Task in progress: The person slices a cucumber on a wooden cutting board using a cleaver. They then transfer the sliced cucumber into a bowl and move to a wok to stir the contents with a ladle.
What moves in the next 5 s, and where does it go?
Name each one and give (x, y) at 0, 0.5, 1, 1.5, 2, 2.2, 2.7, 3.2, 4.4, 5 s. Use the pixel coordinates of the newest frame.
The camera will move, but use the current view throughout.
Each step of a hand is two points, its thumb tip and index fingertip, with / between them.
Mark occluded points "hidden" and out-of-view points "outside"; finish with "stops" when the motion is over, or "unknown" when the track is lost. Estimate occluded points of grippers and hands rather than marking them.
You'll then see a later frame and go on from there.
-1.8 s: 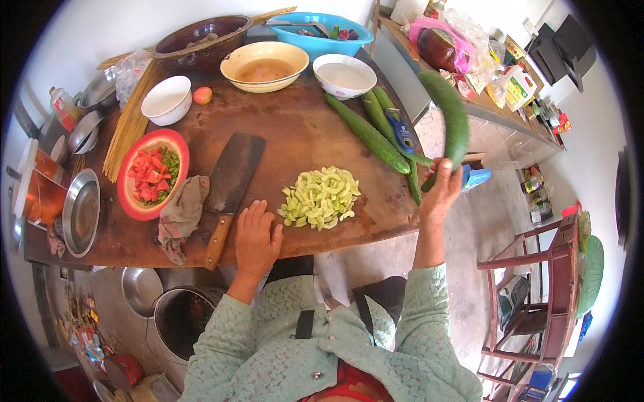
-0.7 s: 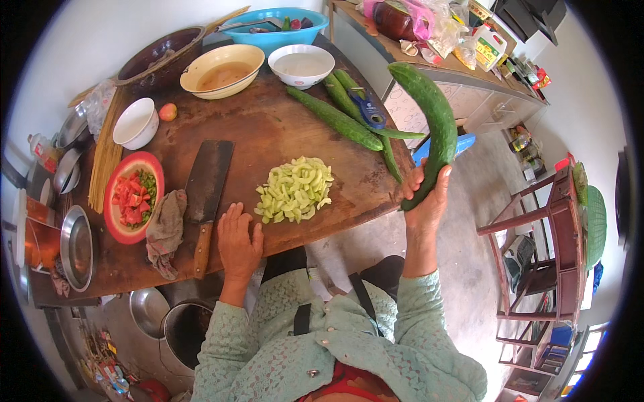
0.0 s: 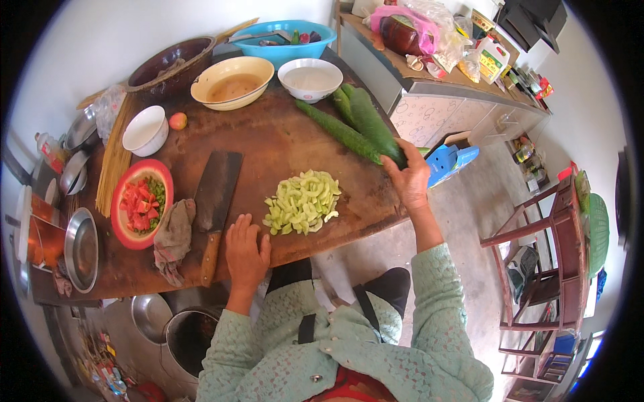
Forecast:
large curved green cucumber: (372, 125) (352, 123) stops
left hand: (264, 238)/(257, 229) (263, 238)/(257, 231) (262, 238)/(256, 231) (263, 239)/(256, 231) (261, 239)/(255, 231) (260, 239)/(254, 231) (259, 243)/(254, 233) (256, 247)/(253, 234) (249, 258)/(241, 248) (254, 251)/(247, 240)
right hand: (384, 159)/(396, 142) (358, 151)/(368, 135) (362, 147)/(369, 124) (374, 168)/(385, 142) (424, 182)/(423, 184) (415, 172)/(409, 178) (419, 175)/(413, 181) (421, 176)/(414, 184) (412, 190)/(407, 186) (408, 188)/(402, 187)

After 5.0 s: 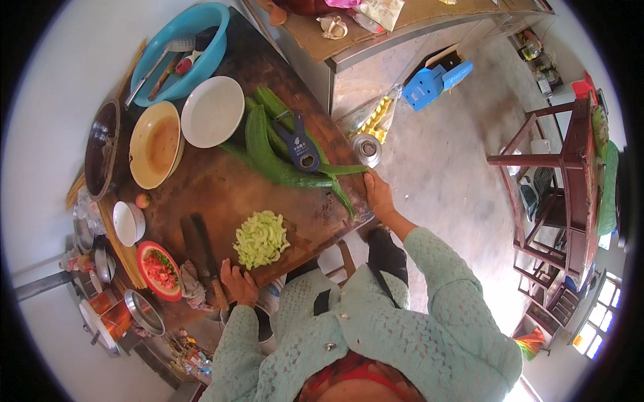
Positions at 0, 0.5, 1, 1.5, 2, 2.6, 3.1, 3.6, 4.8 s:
left hand: (246, 273)/(238, 266) (243, 279)/(234, 270) (387, 213)/(390, 198) (358, 215)/(363, 198) (344, 221)/(355, 196) (329, 215)/(337, 193) (334, 209)/(336, 198) (352, 193)/(350, 188) (594, 196)/(593, 193)
right hand: (367, 174)/(365, 167) (401, 213)/(400, 203) (406, 279)/(402, 281) (405, 271)/(404, 275) (413, 266)/(402, 267) (400, 264)/(393, 266) (419, 268)/(412, 269) (445, 256)/(439, 256) (564, 246)/(560, 243)

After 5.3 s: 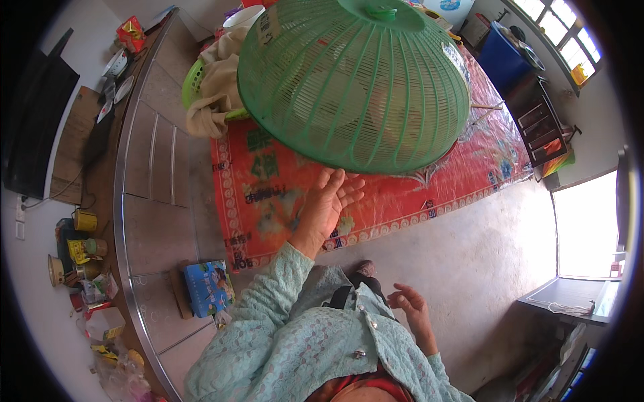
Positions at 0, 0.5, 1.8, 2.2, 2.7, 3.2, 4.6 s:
green mesh dome food cover: (354, 82) (365, 60) (370, 24) (372, 29) (370, 44) (366, 65) (346, 84)
red-rimmed enamel plate with a flower print: (401, 116) (401, 116) (436, 122) (441, 154) stops
left hand: (340, 172)/(345, 165) (330, 107)/(338, 101) (315, 29)/(331, 29) (316, 38)/(329, 38) (309, 72)/(319, 69) (297, 120)/(299, 113) (292, 173)/(294, 167)
right hand: (400, 297)/(396, 286) (420, 275)/(415, 259) (450, 165)/(449, 157) (453, 194)/(451, 186) (450, 186)/(448, 181) (449, 182)/(448, 178) (449, 184)/(445, 177)

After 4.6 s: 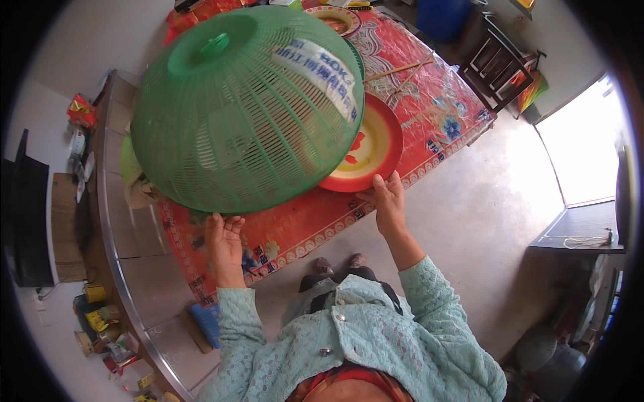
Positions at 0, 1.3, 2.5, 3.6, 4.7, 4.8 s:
red-rimmed enamel plate with a flower print: (355, 144) (371, 139) stops
white soup bowl with an orange-dotted rim: (332, 20) (332, 20) (332, 20) (338, 21) outside outside
left hand: (215, 215)/(218, 208) (237, 226)/(246, 222) (248, 250)/(230, 245) (255, 247)/(236, 237) (248, 249)/(231, 240) (242, 242)/(237, 237)
right hand: (377, 173)/(374, 165) (408, 154)/(399, 147) (358, 48)/(350, 31) (369, 41)/(362, 33) outside (415, 1)/outside

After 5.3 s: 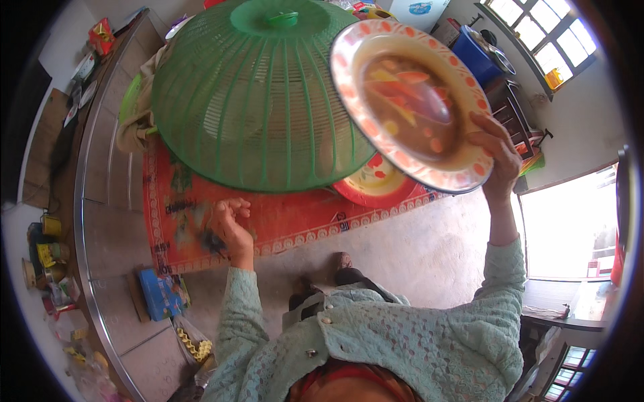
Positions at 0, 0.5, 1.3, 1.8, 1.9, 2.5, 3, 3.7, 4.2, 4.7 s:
red-rimmed enamel plate with a flower print: (374, 173) (374, 173) (368, 163) (377, 178) (385, 186) (435, 208) (402, 161) (245, 158) (216, 201) (199, 234)
white soup bowl with an orange-dotted rim: (413, 106) (322, 229) (266, 258) (270, 255) (268, 256) (269, 259) (267, 260) (264, 274) (276, 304) (282, 323)
left hand: (220, 206)/(237, 208) (276, 268)/(272, 235) (245, 301)/(238, 277) (252, 296)/(243, 277) (253, 295)/(244, 275) (252, 299)/(244, 277) (253, 305)/(248, 285) (290, 296)/(274, 295) (307, 312)/(296, 318) (324, 329)/(315, 337)
right hand: (470, 143)/(472, 134) (392, 234)/(385, 228) (398, 180)/(394, 180) (416, 193)/(414, 185) (425, 200)/(421, 190) (465, 230)/(460, 211) (450, 179)/(441, 163) (294, 127)/(275, 126) (249, 166)/(230, 166) (224, 195)/(214, 195)

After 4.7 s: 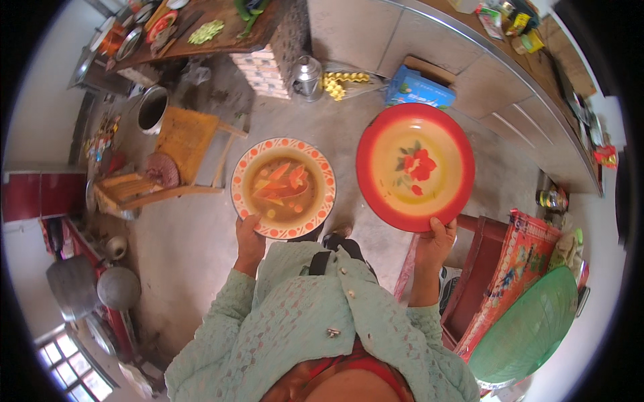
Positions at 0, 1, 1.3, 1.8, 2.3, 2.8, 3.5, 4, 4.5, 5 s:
red-rimmed enamel plate with a flower print: (416, 167) (363, 88) (349, 51) (303, 26) (297, 18) outside outside outside outside outside
white soup bowl with an orange-dotted rim: (284, 188) (255, 162) (245, 125) (202, 113) (188, 110) (188, 91) (183, 68) (186, 82) stops
left hand: (257, 216)/(256, 202) (235, 189)/(237, 177) (226, 151)/(228, 142) (188, 139)/(189, 133) (177, 134)/(176, 130) (176, 111)/(178, 109) (171, 84)/(172, 84) (174, 97)/(176, 98) stops
right hand: (436, 218)/(443, 207) (406, 133)/(407, 119) (395, 97)/(397, 84) (346, 50)/(347, 44) (336, 33)/(336, 29) outside outside outside stops

